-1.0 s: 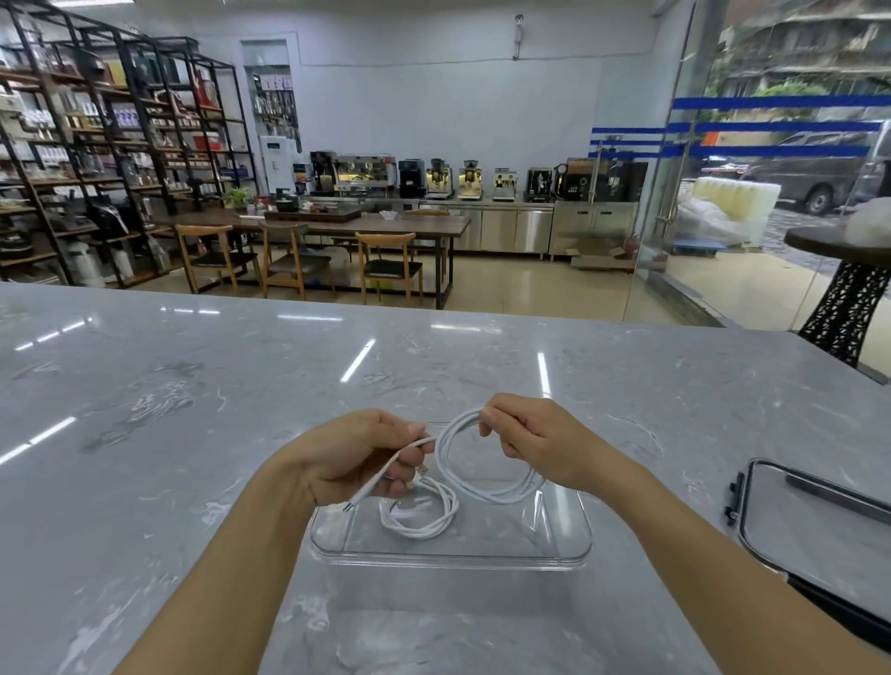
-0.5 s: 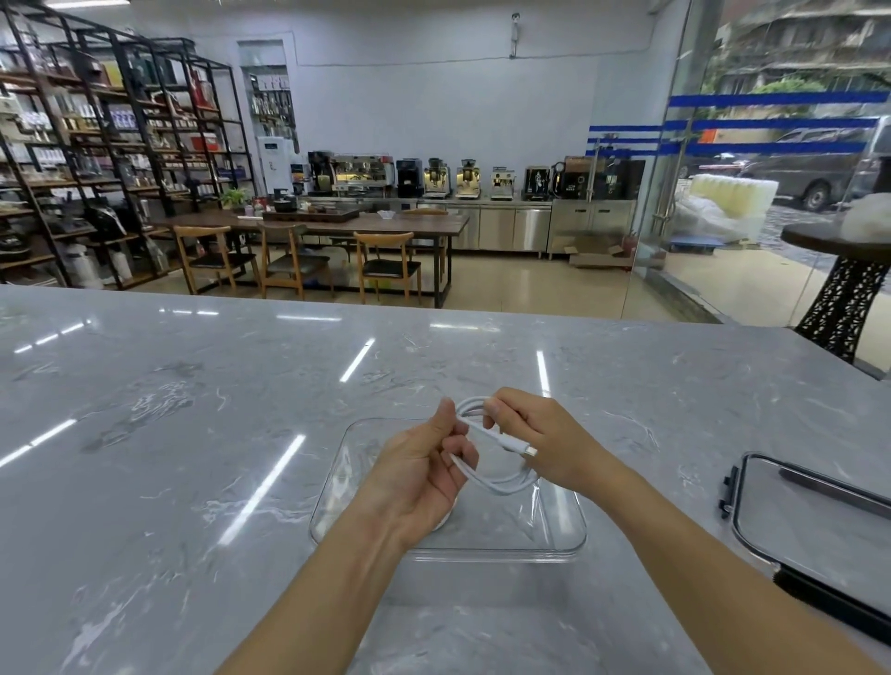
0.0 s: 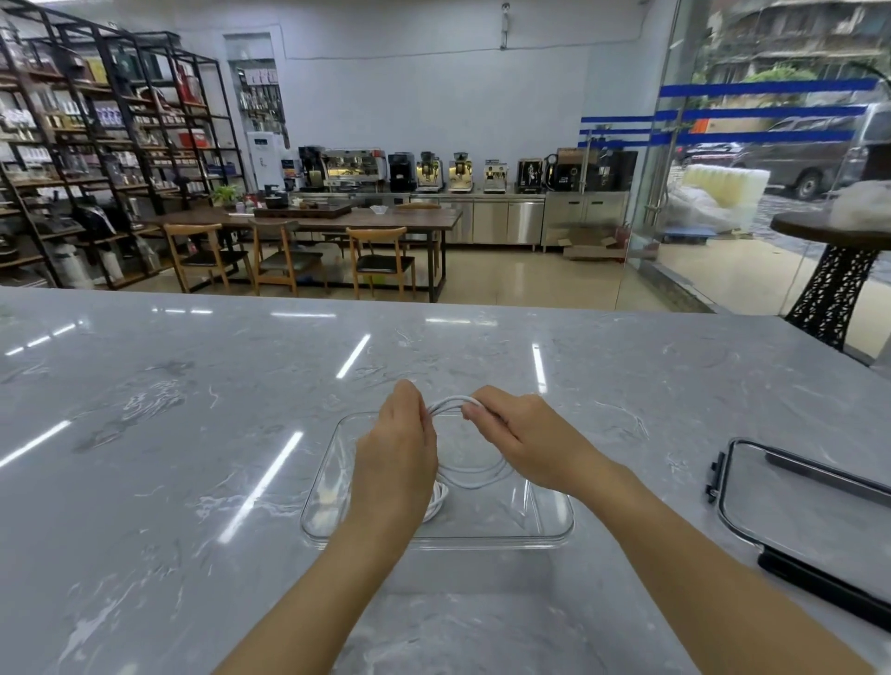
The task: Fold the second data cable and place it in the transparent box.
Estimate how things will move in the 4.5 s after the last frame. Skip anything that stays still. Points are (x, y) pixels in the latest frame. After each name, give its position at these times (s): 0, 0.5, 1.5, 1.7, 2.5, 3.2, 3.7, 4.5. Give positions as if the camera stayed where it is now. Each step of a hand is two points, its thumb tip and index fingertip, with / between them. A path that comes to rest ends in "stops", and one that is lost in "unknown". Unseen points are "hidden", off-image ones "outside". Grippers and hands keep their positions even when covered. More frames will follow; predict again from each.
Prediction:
white data cable: (466, 443) (441, 434) (450, 475) (456, 491) (465, 472) (478, 488) (487, 506) (488, 501)
left hand: (426, 413)/(422, 421) (406, 425)/(422, 420) (415, 465)/(419, 460) (402, 466)/(419, 477) (464, 445)/(437, 423) (470, 463)/(465, 454) (470, 479)/(475, 469) (498, 437)/(481, 405)
right hand: (462, 404)/(476, 423) (472, 427)/(457, 432) (465, 437)/(483, 473) (468, 461)/(493, 491) (458, 438)/(465, 436) (487, 446)/(484, 449) (497, 463)/(491, 459) (493, 429)/(493, 396)

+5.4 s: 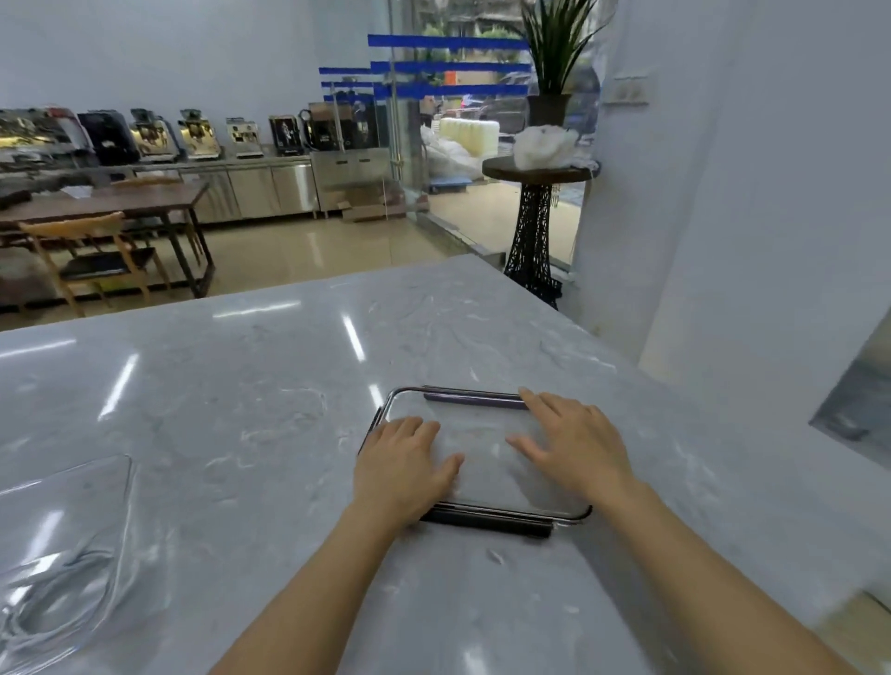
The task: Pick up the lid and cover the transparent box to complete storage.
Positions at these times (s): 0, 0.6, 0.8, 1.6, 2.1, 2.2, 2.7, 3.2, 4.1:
clear lid with black latches: (480, 455) (475, 452) (459, 410) (300, 387) outside outside outside outside outside
left hand: (463, 453)/(440, 425) (396, 419)/(360, 432) (364, 352)/(370, 386) (185, 404)/(179, 373) outside outside outside outside outside
right hand: (506, 428)/(521, 381) (537, 421)/(567, 419) (537, 364)/(563, 372) (424, 375)/(420, 372) (186, 437)/(177, 442) (148, 462)/(133, 466) (122, 500)/(105, 518) (141, 506)/(135, 522) (8, 513)/(60, 442)

